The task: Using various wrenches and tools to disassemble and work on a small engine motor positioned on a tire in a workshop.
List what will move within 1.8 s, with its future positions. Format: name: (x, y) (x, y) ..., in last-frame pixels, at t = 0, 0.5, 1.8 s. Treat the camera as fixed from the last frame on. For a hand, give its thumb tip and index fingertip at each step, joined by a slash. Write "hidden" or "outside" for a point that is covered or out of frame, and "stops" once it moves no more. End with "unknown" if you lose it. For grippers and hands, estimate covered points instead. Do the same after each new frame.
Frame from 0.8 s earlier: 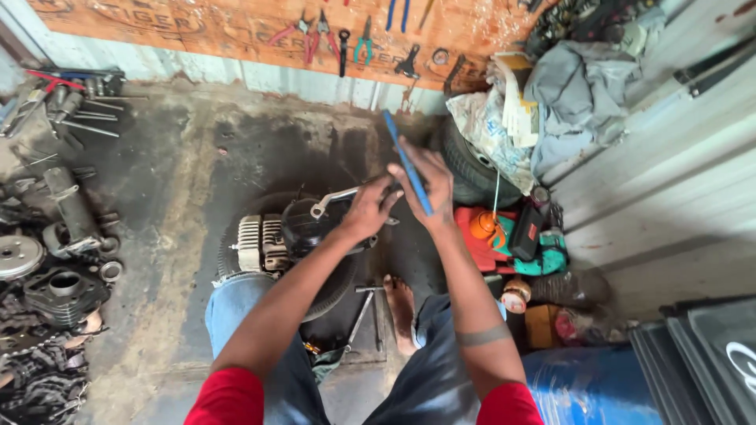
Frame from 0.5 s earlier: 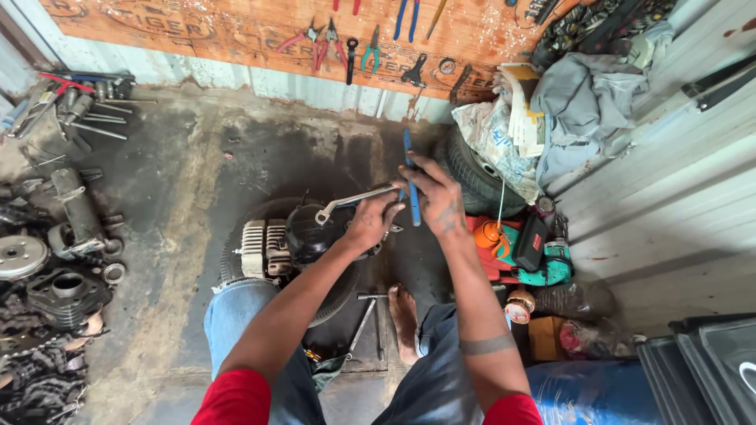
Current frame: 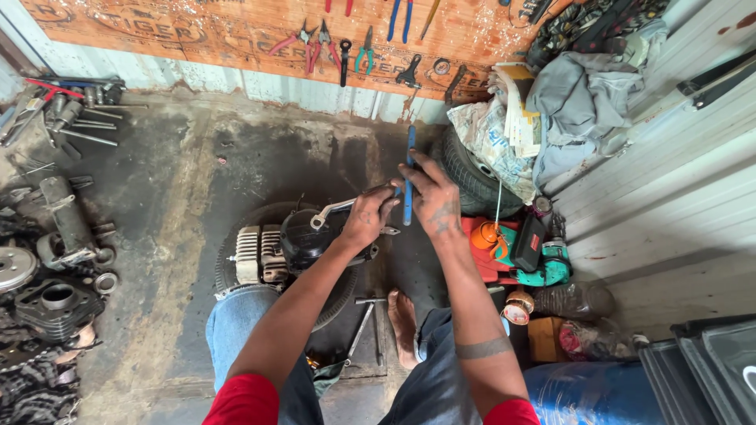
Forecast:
blue-handled T-wrench: (409, 178) (411, 181) (419, 162)
left hand: (396, 201)/(397, 186) (394, 199)/(395, 187) (333, 216)/(332, 197)
right hand: (396, 183)/(403, 165) (400, 184)/(406, 168) (408, 173)/(408, 158)

